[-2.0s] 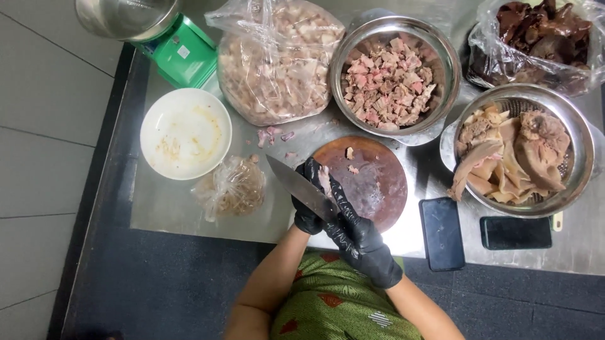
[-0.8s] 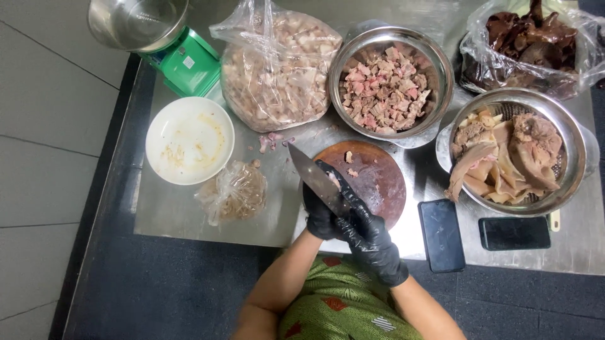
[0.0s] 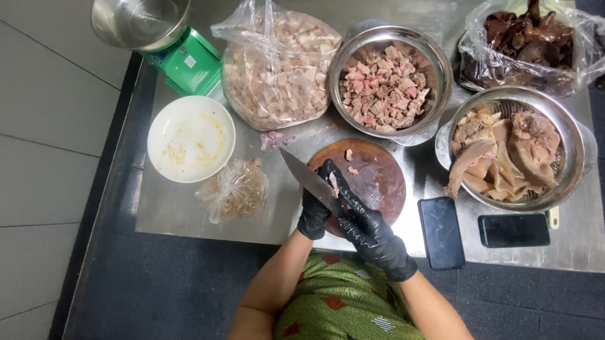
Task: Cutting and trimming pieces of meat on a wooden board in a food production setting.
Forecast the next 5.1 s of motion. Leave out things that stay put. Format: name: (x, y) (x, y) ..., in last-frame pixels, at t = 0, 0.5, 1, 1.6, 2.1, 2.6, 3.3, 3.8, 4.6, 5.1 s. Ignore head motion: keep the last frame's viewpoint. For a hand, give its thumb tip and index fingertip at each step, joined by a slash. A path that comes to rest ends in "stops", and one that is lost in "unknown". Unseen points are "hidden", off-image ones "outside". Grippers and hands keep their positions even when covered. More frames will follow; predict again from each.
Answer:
kitchen knife with black handle: (316, 186) (340, 169) (319, 176) (336, 172) (321, 179) (334, 172) (342, 159) (331, 162) (337, 152) (340, 144)
small pink meat scrap: (334, 183) (330, 176) (336, 179) (334, 183) (338, 176) (338, 182) (351, 171) (342, 166) (344, 159) (342, 165)
left hand: (336, 173)/(330, 159) (335, 171)/(332, 156) (330, 168)/(332, 155) (338, 175)/(340, 170) (343, 174)/(350, 163) (348, 173)/(336, 161) (358, 184)/(352, 161) (337, 168)/(340, 156) (338, 167)/(335, 150) (348, 163)/(343, 153)
right hand: (339, 218)/(335, 185) (349, 212)/(342, 174) (339, 215)/(339, 183) (349, 208)/(341, 181) (344, 217)/(340, 190) (351, 209)/(346, 181) (353, 194)/(354, 171) (345, 189)/(346, 168) (344, 174)/(345, 154) (349, 172)/(349, 156)

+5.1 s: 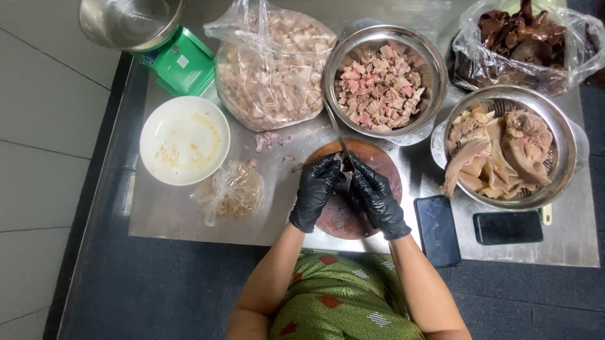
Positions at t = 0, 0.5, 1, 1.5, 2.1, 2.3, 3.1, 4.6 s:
kitchen knife with black handle: (341, 144) (350, 141) (361, 150) (340, 142) (367, 137) (393, 114) hidden (379, 102)
small pink meat scrap: (342, 164) (343, 150) (350, 140) (351, 145) (365, 150) (359, 134) (363, 144) (370, 123)
left hand: (349, 162)/(343, 152) (346, 151)/(344, 142) (348, 146)/(349, 137) (358, 149)/(358, 145) (371, 149)/(370, 146) (368, 135)/(366, 123) (366, 138)/(366, 133) (368, 93)/(375, 69)
right hand: (350, 172)/(350, 156) (358, 157)/(356, 140) (370, 173)/(373, 157) (368, 173)/(372, 152) (369, 161)/(375, 140) (390, 145)/(387, 134) (371, 144)/(370, 131) (391, 133)/(367, 131)

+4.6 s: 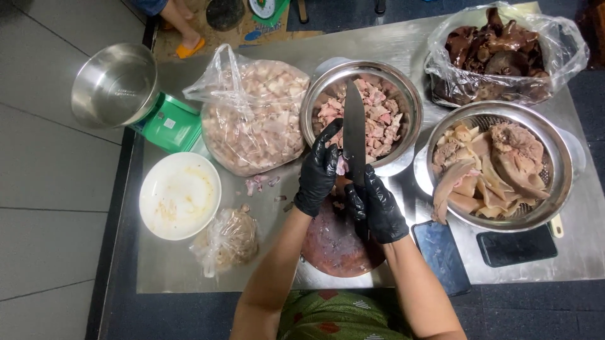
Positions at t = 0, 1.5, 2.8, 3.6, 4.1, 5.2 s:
kitchen knife with black handle: (354, 137) (342, 201) (326, 233) stops
small pink meat scrap: (341, 165) hidden (276, 221) stops
left hand: (333, 139)/(336, 116) (281, 228)/(280, 226) (284, 240)/(283, 231) (274, 205)/(290, 189) (284, 202)/(286, 187) (324, 146)/(328, 122)
right hand: (367, 169)/(344, 169) (346, 231)/(356, 201) (361, 208)/(357, 199) (340, 221)/(341, 200) (285, 236)/(288, 235) (382, 219)/(383, 205)

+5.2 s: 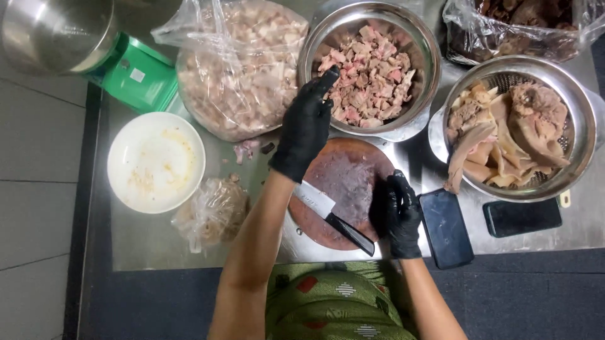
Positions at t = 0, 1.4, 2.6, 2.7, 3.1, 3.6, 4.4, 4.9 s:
kitchen knife with black handle: (324, 208) (356, 169) (353, 167) (347, 167) (352, 170) (352, 170) (352, 170) (371, 177)
long cooked pork tongue piece: (468, 148) (468, 148) (468, 148) (468, 148) (468, 148) (481, 132) (331, 194) (343, 179)
left hand: (327, 102)/(334, 71) (253, 190)/(250, 178) (318, 188)/(317, 187) (338, 190)/(328, 193) (324, 183)/(326, 179) (331, 177)/(332, 173) (318, 180)/(314, 163) (326, 168)/(319, 144)
right hand: (388, 188)/(390, 172) (383, 205)/(379, 180) (376, 205)/(368, 185) (366, 203)/(364, 183) (411, 189)/(415, 184) (475, 135)/(502, 125) (350, 201)/(352, 177) (384, 207)/(385, 171)

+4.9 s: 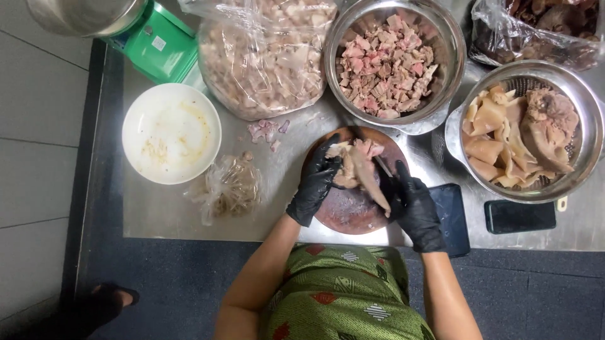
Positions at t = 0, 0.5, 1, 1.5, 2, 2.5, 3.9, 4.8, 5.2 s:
kitchen knife with black handle: (383, 168) (354, 186) (365, 187) (354, 186) (356, 187) (421, 165) (368, 178) (355, 187) (332, 159)
long cooked pork tongue piece: (357, 168) (338, 168) (341, 178) (340, 179) (324, 180) (324, 135) (360, 75) stops
strip of cooked tongue meat: hidden hidden hidden hidden (356, 176) (356, 176) (338, 180) (340, 176) (333, 183)
left hand: (342, 156)/(337, 132) (330, 178)/(316, 149) (340, 183)/(318, 151) (342, 195)/(335, 178) (319, 181)/(307, 165) (315, 130)/(303, 119) (335, 181)/(335, 171) (336, 178)/(339, 173) (335, 184)/(335, 176)
right hand: (392, 198)/(398, 163) (379, 233)/(376, 205) (375, 232)/(375, 205) (365, 214)/(359, 182) (388, 237)/(384, 220) (410, 221)/(418, 190) (384, 235)/(384, 214) (388, 217)/(383, 238) (337, 190)/(342, 176)

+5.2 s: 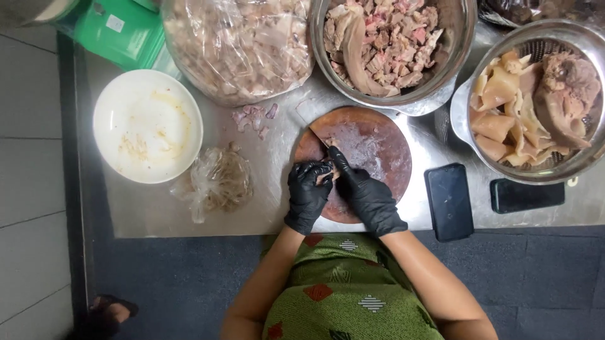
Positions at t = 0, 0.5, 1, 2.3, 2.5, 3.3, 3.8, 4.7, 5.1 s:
kitchen knife with black handle: (326, 147) (351, 188) (322, 152) (339, 180) (350, 175) (327, 176) (333, 192) (332, 189) (333, 198)
strip of cooked tongue meat: (328, 172) (329, 165) (323, 168) (320, 173) (320, 174) (313, 175) (312, 178) (314, 180) (316, 182)
left hand: (331, 173)/(331, 164) (331, 168)/(320, 164) (329, 171)/(324, 164) (317, 176)/(312, 169) (318, 181)/(309, 172) (319, 184)/(312, 175) (318, 192)/(315, 181) (317, 193)/(316, 192) (315, 196)/(317, 198)
right hand: (332, 183)/(338, 166) (374, 230)/(381, 231) (338, 198)/(331, 162) (357, 217)/(359, 215) (406, 215)/(397, 209) (343, 243)/(344, 204) (364, 230)/(366, 251) (345, 229)/(351, 215) (343, 248)/(344, 206)

